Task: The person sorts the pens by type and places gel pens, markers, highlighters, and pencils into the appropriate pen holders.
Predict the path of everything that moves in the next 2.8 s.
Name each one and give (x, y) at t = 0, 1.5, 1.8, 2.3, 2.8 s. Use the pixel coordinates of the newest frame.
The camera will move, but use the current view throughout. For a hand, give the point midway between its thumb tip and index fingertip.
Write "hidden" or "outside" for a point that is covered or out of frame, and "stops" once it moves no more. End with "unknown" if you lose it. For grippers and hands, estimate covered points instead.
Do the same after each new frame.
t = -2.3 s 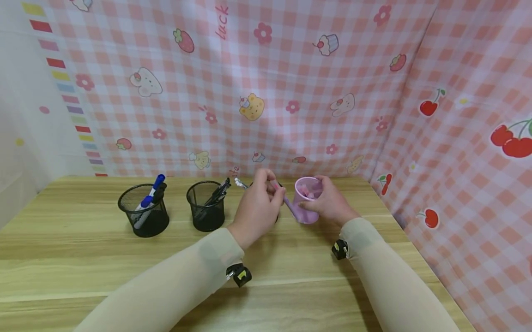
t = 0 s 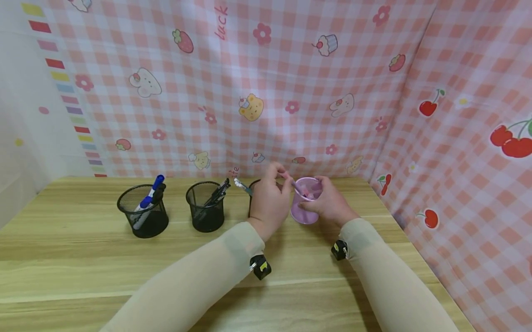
light purple highlighter pen: (297, 187) (304, 194) (310, 190) stops
left hand: (287, 175) (292, 182) (292, 183) (296, 190) (295, 205)

